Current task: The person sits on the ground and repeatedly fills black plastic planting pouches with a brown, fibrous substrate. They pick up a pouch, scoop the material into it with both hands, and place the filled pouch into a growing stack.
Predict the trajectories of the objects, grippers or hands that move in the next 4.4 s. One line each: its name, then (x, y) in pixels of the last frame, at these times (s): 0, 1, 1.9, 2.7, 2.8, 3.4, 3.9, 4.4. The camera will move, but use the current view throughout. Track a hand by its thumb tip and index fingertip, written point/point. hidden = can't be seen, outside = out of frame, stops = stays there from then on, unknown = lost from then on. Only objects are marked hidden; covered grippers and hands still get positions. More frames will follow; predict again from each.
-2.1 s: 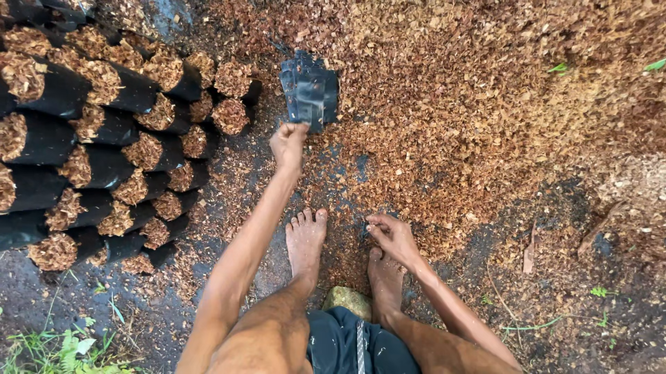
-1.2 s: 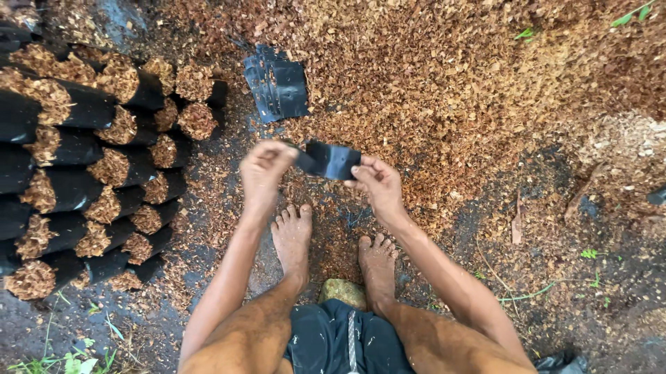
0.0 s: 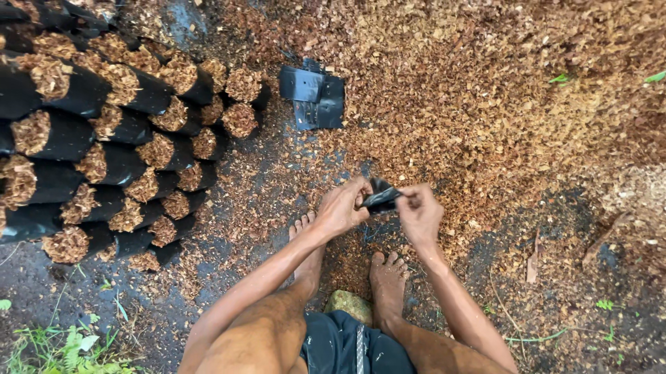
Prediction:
black plastic planting pouch: (381, 195) (377, 189) (351, 173) (391, 186) (391, 188) (388, 178) (401, 189) (388, 175)
left hand: (364, 214)/(368, 196) (370, 207)/(380, 200) (330, 183)/(345, 164) (372, 196)/(391, 173) (376, 198)/(394, 173) (368, 183)/(381, 176) (379, 191)/(398, 175) (370, 192)/(388, 168)
right hand: (403, 198)/(404, 194) (376, 226)/(374, 216) (413, 133)/(422, 106) (404, 194)/(405, 179) (400, 201)/(392, 196) (433, 170)/(452, 153) (420, 175)/(407, 166) (391, 189)/(387, 183)

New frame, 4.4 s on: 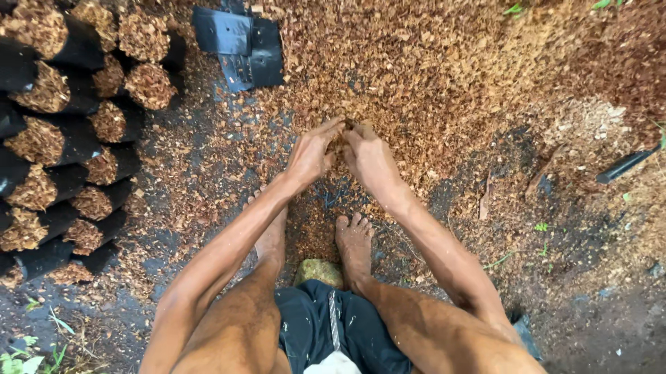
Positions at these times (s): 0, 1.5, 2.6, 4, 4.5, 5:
black plastic planting pouch: (343, 137) (336, 140) (342, 134) (338, 134) (334, 128) (328, 133)
left hand: (326, 159)/(343, 129) (318, 146)/(339, 129) (329, 134)/(340, 127) (328, 150)/(333, 166) (328, 133)/(319, 137) (331, 142)/(317, 121)
right hand: (348, 152)/(344, 146) (340, 145)/(336, 140) (371, 143)/(369, 134) (341, 151)/(345, 120) (332, 128)/(336, 115) (337, 137)/(344, 119)

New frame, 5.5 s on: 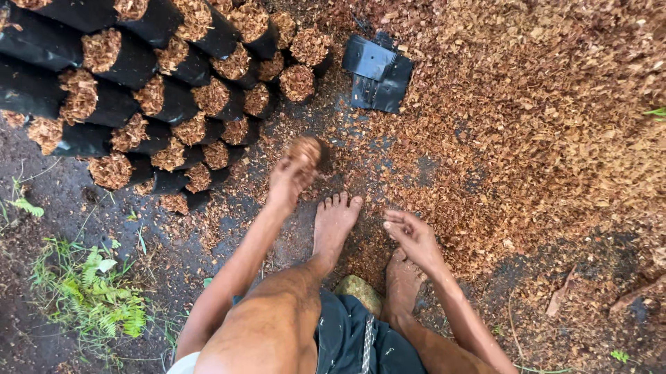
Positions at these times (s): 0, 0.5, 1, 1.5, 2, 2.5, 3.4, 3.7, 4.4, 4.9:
black plastic planting pouch: (309, 155) (283, 113) stops
black plastic planting pouch: (367, 58) (367, 58) (367, 58) (367, 58) (372, 54) (384, 41) (415, 207) (428, 205) (435, 201) (437, 208)
left hand: (352, 202)/(339, 182) (341, 185)/(331, 175) (343, 71)/(349, 37) (339, 63)/(325, 33) (389, 72)/(377, 63) (386, 24)/(365, 32) (417, 239)/(409, 231) (414, 218)/(408, 217) (405, 210)/(410, 211) (407, 224)/(426, 232)
right hand: (389, 228)/(389, 211) (402, 236)/(402, 222) (428, 240)/(429, 227) (434, 242)/(433, 230) (428, 243)/(431, 233) (426, 239)/(430, 226) (423, 233)/(422, 230) (436, 228)/(439, 227) (461, 214)/(461, 213) (447, 220)/(448, 208)

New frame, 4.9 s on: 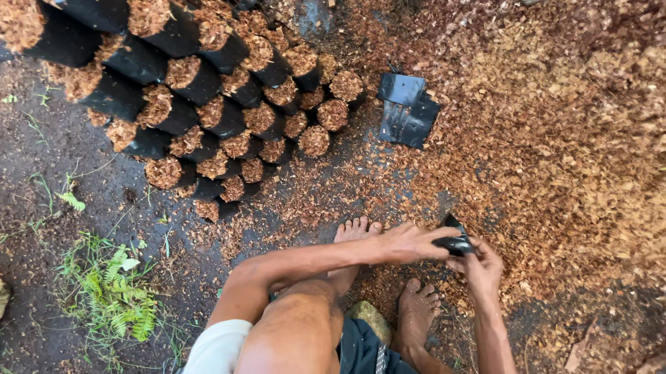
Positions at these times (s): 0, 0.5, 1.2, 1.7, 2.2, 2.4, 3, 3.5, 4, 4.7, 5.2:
black plastic planting pouch: (454, 237) (449, 234) (425, 202) (427, 186) (434, 196) (432, 198) (432, 198) (402, 201) (418, 222) (422, 198) (427, 205)
flat piece of bark: (576, 353) (576, 353) (576, 353) (576, 353) (576, 353) (576, 353) (637, 362) (607, 297) hidden hidden hidden
brown stick: outside outside outside outside outside outside outside (627, 273) hidden hidden hidden
left hand: (425, 247)/(443, 256) (431, 230)/(446, 227) (409, 205)/(426, 192) (413, 190)/(428, 175) (420, 200)/(437, 186) (419, 201)/(436, 187) (425, 201)/(432, 187) (383, 207)/(402, 191) (402, 227)/(420, 211) (416, 201)/(422, 185) (424, 209)/(426, 190)
right hand: (463, 249)/(464, 238) (451, 239)/(461, 228) (481, 256)/(477, 236) (445, 231)/(441, 211) (511, 263)/(514, 266) (561, 302)/(567, 306) (659, 351)/outside (613, 278)/(621, 279) (460, 50)/(478, 25) (579, 153)/(587, 134) (580, 199)/(590, 186)

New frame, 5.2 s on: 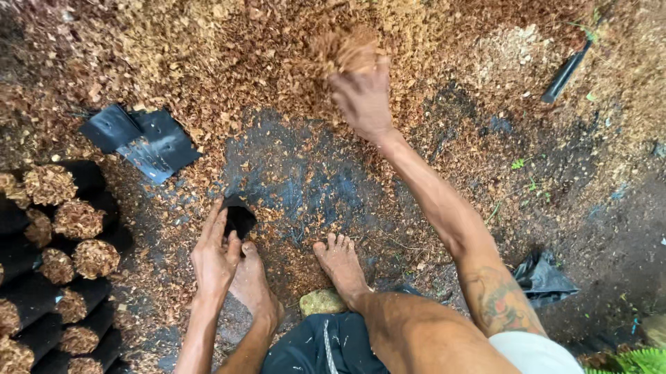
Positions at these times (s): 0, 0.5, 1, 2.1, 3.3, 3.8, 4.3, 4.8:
black plastic planting pouch: (238, 218) (253, 201) (262, 183) (261, 179) (254, 184) (258, 182) (257, 185) (255, 188)
small green leaf sprig: outside outside hidden (350, 22) hidden hidden hidden hidden
left hand: (235, 231)/(224, 208) (248, 219)/(243, 194) (262, 199)/(255, 169) (251, 201)/(256, 198) (242, 210)/(247, 187) (247, 201)/(251, 199) (242, 204)/(248, 186) (268, 209)/(264, 201)
right hand: (334, 90)/(327, 77) (269, 113)/(303, 71) (298, 177)/(296, 149) (345, 23)/(338, 18) (266, 192)/(252, 196) (291, 177)/(287, 161) (268, 195)/(262, 196) (289, 160)/(265, 142)

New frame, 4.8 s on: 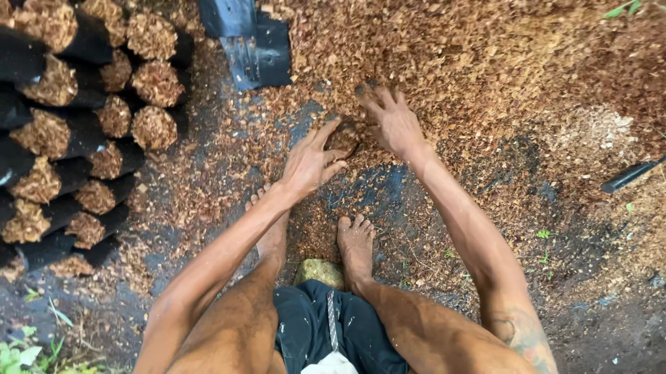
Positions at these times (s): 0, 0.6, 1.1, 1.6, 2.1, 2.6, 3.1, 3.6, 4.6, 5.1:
black plastic planting pouch: (342, 138) (339, 136) (335, 131) (342, 132) (336, 133) (334, 131) (337, 140) (336, 134) (265, 179) (148, 164)
left hand: (345, 162)/(342, 155) (328, 147)/(332, 149) (313, 141)/(326, 125) (324, 138)/(332, 126) (320, 143)/(330, 131) (321, 134)/(312, 128) (327, 152)/(330, 168) (324, 149)/(326, 162) (271, 177)/(250, 163) (151, 165)/(139, 176)
right hand: (375, 129)/(364, 102) (343, 152)/(337, 148) (356, 136)/(339, 129) (358, 160)/(357, 140) (332, 150)/(331, 146) (356, 142)/(350, 132) (340, 136)/(334, 138) (372, 137)/(360, 119) (299, 195)/(292, 170) (312, 216)/(304, 199)

